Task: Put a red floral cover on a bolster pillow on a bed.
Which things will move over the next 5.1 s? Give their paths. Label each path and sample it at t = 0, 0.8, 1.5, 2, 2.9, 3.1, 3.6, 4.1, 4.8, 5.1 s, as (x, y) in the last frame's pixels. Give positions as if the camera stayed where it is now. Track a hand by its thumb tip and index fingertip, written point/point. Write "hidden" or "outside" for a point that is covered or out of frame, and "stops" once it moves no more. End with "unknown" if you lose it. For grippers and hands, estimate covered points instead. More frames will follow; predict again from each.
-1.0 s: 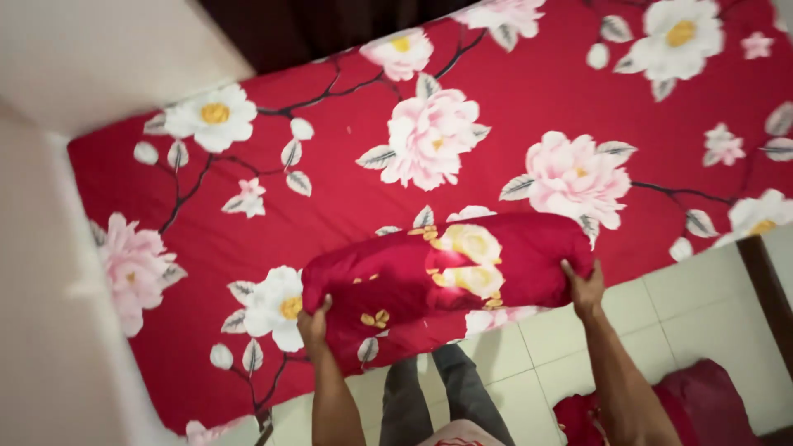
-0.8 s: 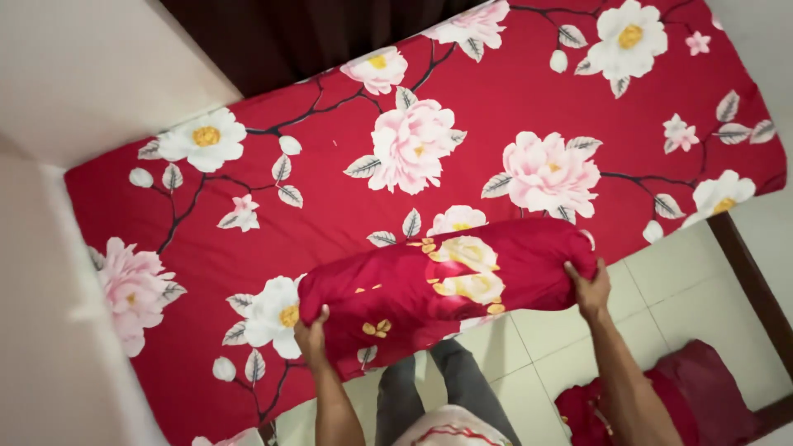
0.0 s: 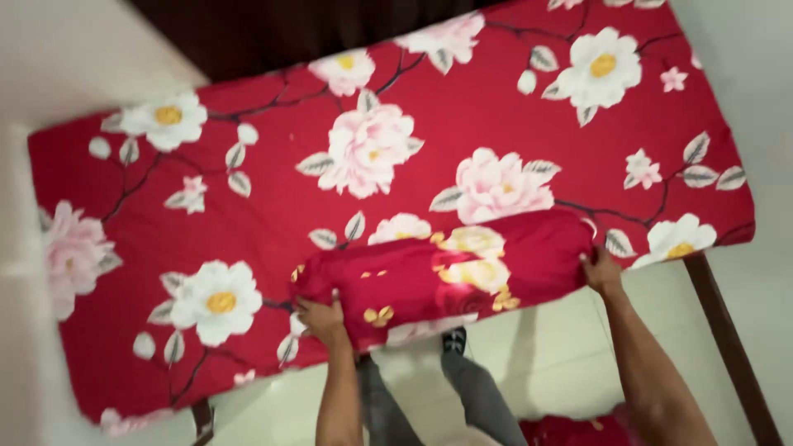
red floral bolster pillow: (446, 278) (449, 273) (449, 273) (449, 273) (436, 276) (442, 274) (441, 254) (418, 85) (390, 94) (390, 94)
left hand: (342, 287)/(307, 289) (371, 274)/(350, 261) (458, 297)/(442, 266) (373, 300)/(335, 278) (334, 306)/(300, 306) (337, 296)/(305, 291) (325, 263)/(302, 263) (297, 116)/(259, 114) (326, 87)/(307, 75) (301, 108)/(285, 100)
right hand: (590, 248)/(600, 241) (533, 231)/(535, 206) (472, 316)/(470, 266) (531, 282)/(549, 239) (555, 259)/(569, 255) (561, 248)/(586, 232) (569, 212)/(586, 202) (552, 56)/(555, 50) (467, 51)/(475, 18) (495, 48)/(505, 18)

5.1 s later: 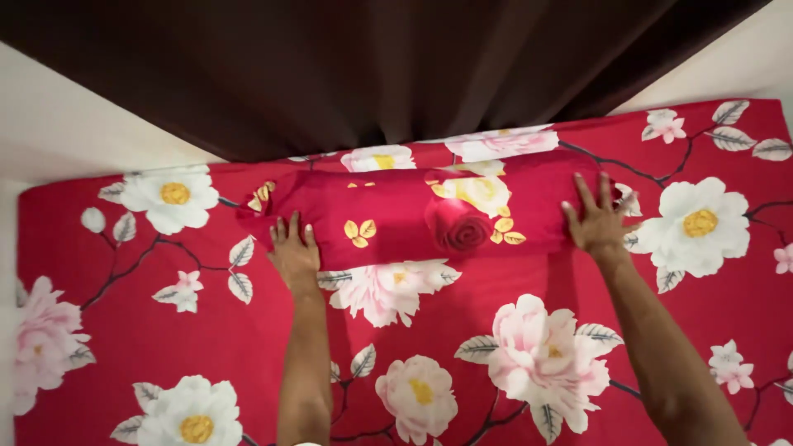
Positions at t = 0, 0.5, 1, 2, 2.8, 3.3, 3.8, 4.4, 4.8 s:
left hand: (310, 224)/(295, 209) (341, 259)/(308, 241) (385, 327)/(352, 292) outside outside outside outside outside outside
right hand: (555, 205)/(574, 171) (516, 259)/(531, 218) (518, 374)/(544, 326) outside outside outside outside outside outside

